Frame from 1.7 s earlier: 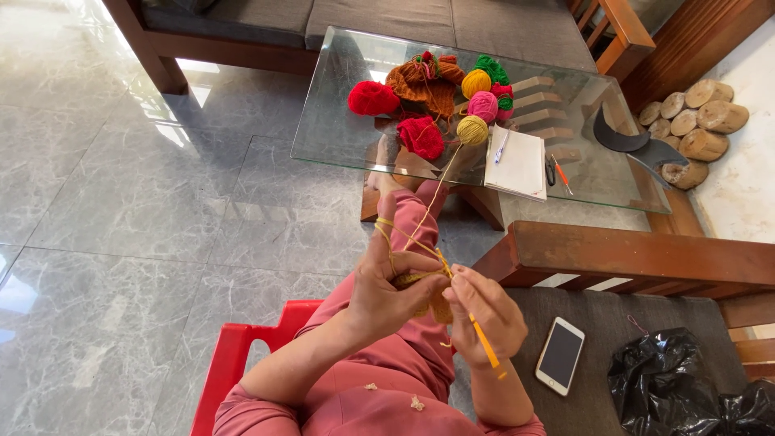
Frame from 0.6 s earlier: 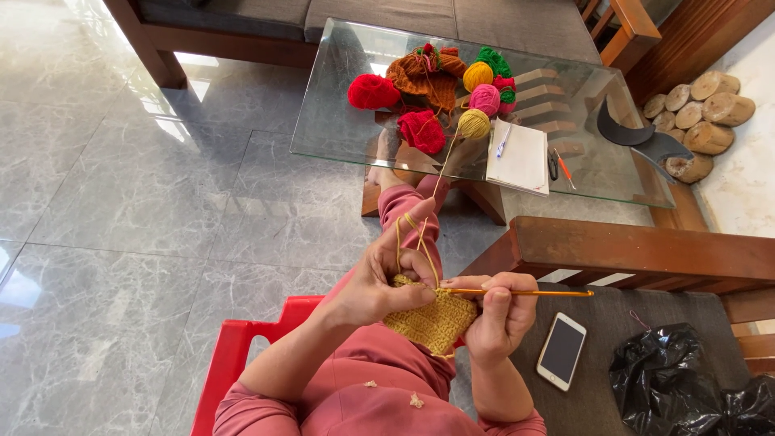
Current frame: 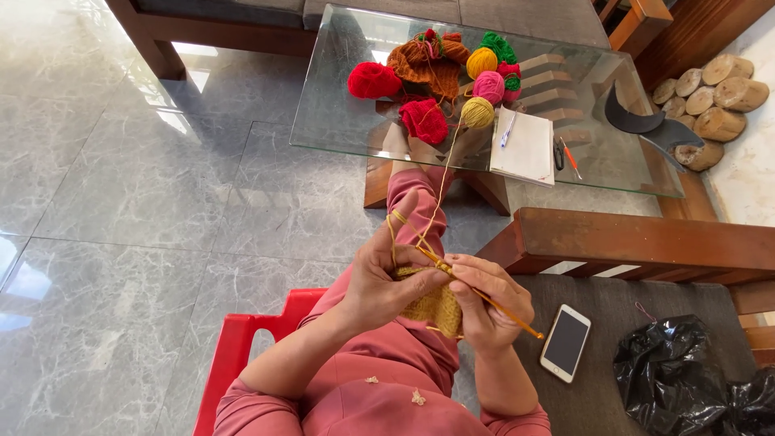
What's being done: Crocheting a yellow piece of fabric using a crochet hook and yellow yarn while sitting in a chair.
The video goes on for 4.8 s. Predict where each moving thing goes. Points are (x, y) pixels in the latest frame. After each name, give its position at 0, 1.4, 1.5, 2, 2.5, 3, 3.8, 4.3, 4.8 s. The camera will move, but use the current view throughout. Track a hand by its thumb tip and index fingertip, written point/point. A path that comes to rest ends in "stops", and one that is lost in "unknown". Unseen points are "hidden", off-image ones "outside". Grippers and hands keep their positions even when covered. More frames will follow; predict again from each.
orange crochet hook: (480, 293) (507, 306) (507, 312) (524, 321) (515, 285) (483, 279) (472, 282) (509, 278) (462, 292)
yellow crocheted fabric piece: (432, 302) (432, 306) (430, 303) (422, 320) (422, 313) (444, 280) (428, 276) (443, 289) (421, 274)
left hand: (444, 278)/(412, 196) (439, 280)/(416, 188) (436, 279)/(418, 187) (427, 287)/(451, 221) (427, 288)/(447, 231) (435, 250)/(433, 230) (437, 265)/(435, 208) (428, 264)/(436, 204) (430, 259)/(405, 190)
right hand: (447, 283)/(453, 273) (489, 295)/(496, 294) (494, 304)/(501, 299) (510, 319)/(511, 310) (513, 287)/(504, 281) (462, 274)/(457, 269) (457, 271)/(465, 263) (511, 281)/(499, 272) (442, 283)/(454, 280)

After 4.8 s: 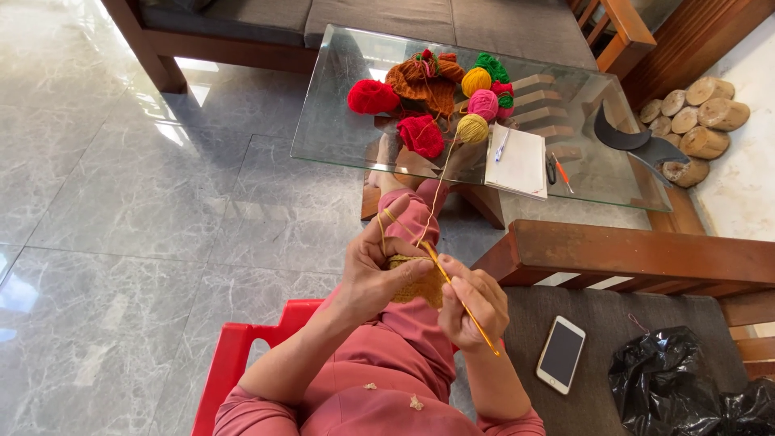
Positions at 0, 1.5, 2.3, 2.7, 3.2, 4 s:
orange crochet hook: (459, 297) (464, 314) (506, 291) (474, 290) (461, 293) (510, 292)
yellow crocheted fabric piece: (419, 280) (434, 281) (432, 302) (430, 301) (423, 292) (432, 311)
left hand: (428, 265)/(404, 199) (425, 262)/(428, 257) (425, 275)/(433, 238) (438, 280)/(435, 232) (434, 282)/(423, 215) (427, 283)/(421, 269)
right hand: (440, 288)/(452, 285) (449, 300)/(459, 295) (504, 285)/(499, 286) (464, 286)/(465, 284) (448, 287)/(451, 287) (504, 287)/(508, 286)

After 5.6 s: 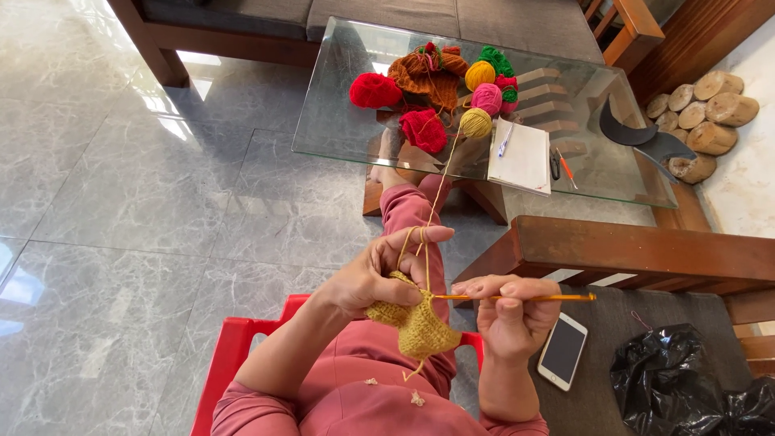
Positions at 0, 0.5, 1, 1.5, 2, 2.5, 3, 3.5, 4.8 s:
orange crochet hook: (510, 297) (489, 287) (498, 281) (471, 291) (503, 272) (494, 281) (453, 296) (504, 312) (495, 298)
yellow crocheted fabric piece: (417, 321) (434, 296) (438, 297) (429, 284) (435, 293) (433, 295) (424, 274) (438, 291) (435, 293)
left hand: (421, 300)/(448, 234) (443, 291)/(431, 214) (441, 297)/(436, 213) (439, 285)/(422, 207) (428, 281)/(424, 213) (424, 278)/(425, 217) (426, 267)/(421, 212) (430, 277)/(435, 218) (429, 279)/(412, 199)
right hand: (508, 299)/(508, 292) (479, 286)/(482, 284) (497, 284)/(496, 280) (459, 285)/(462, 288) (507, 274)/(503, 269) (493, 284)/(495, 282) (437, 286)/(446, 287) (498, 310)/(505, 305) (487, 299)/(486, 292)

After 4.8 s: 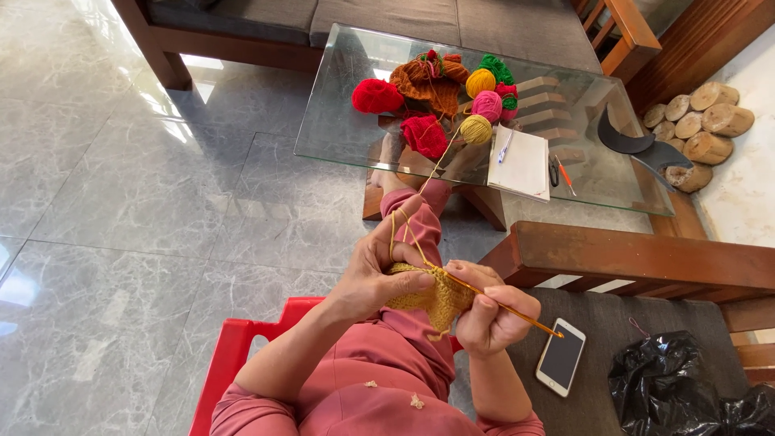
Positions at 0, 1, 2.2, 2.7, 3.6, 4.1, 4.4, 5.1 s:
orange crochet hook: (495, 300) (457, 296) (496, 291) (475, 267) (488, 273) (488, 269) (491, 273) (473, 307)
yellow crocheted fabric piece: (436, 296) (423, 305) (407, 322) (435, 297) (436, 287) (428, 294) (427, 295) (431, 280)
left hand: (430, 281)/(414, 202) (437, 280)/(424, 213) (417, 311)/(445, 256) (454, 293)/(438, 225) (441, 278)/(428, 203) (430, 279)/(426, 210) (426, 280)/(423, 213) (422, 262)/(425, 229)
right hand: (487, 301)/(487, 294) (450, 294)/(456, 291) (500, 293)/(500, 288) (485, 267)/(481, 264) (487, 273)/(495, 277) (503, 267)/(504, 265) (506, 269)/(508, 268) (459, 296)/(470, 299)

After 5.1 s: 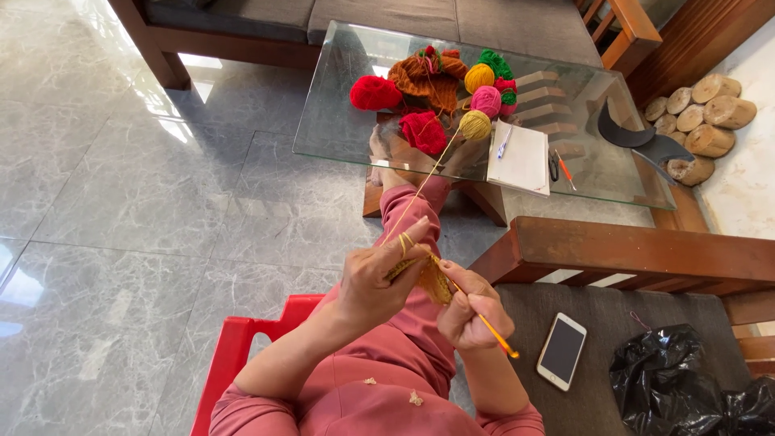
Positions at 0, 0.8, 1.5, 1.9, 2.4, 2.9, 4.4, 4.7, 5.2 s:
orange crochet hook: (472, 304) (484, 305) (477, 267) (471, 289) (457, 281) (493, 289) (487, 258) (489, 255) (474, 289)
yellow crocheted fabric piece: (430, 277) (426, 286) (435, 288) (433, 282) (425, 271) (417, 285) (431, 283) (422, 266) (415, 265)
left hand: (421, 260)/(424, 226) (427, 274)/(428, 217) (432, 269)/(430, 216) (422, 254)/(423, 195) (433, 271)/(411, 196) (423, 273)/(425, 216) (432, 260)/(433, 213) (424, 251)/(424, 213) (406, 245)/(411, 217)
right hand: (459, 293)/(470, 297) (476, 306)/(485, 301) (482, 265)/(487, 267) (469, 289)/(476, 287) (446, 274)/(450, 274) (487, 289)/(491, 286) (496, 257)/(496, 255) (499, 255)/(500, 252) (468, 287)/(463, 290)

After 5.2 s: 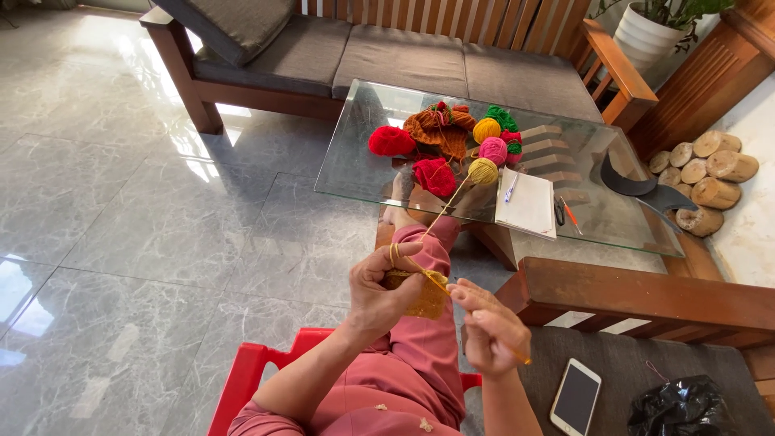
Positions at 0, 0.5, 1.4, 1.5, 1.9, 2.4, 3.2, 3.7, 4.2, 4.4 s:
orange crochet hook: (477, 317) (485, 291) (481, 299) (481, 295) (494, 299) (501, 293) (477, 287) (493, 305) (496, 304) (500, 304)
yellow crocheted fabric piece: (423, 294) (434, 304) (438, 309) (439, 309) (434, 303) (431, 308) (435, 303) (437, 307) stops
left hand: (415, 275)/(420, 249) (436, 287)/(431, 240) (445, 289)/(441, 244) (444, 286)/(439, 244) (438, 284)/(432, 244) (430, 287)/(434, 285) (440, 283)/(430, 248) (431, 277)/(431, 249) (435, 277)/(437, 265) (434, 276)/(433, 269)
right hand: (472, 316)/(467, 319) (485, 294)/(489, 290) (473, 295)/(474, 296) (475, 295)/(477, 293) (494, 299)/(498, 297) (505, 290)/(505, 290) (475, 291)/(483, 292) (489, 305)/(500, 304) (489, 301)/(502, 301) (493, 303)/(504, 300)

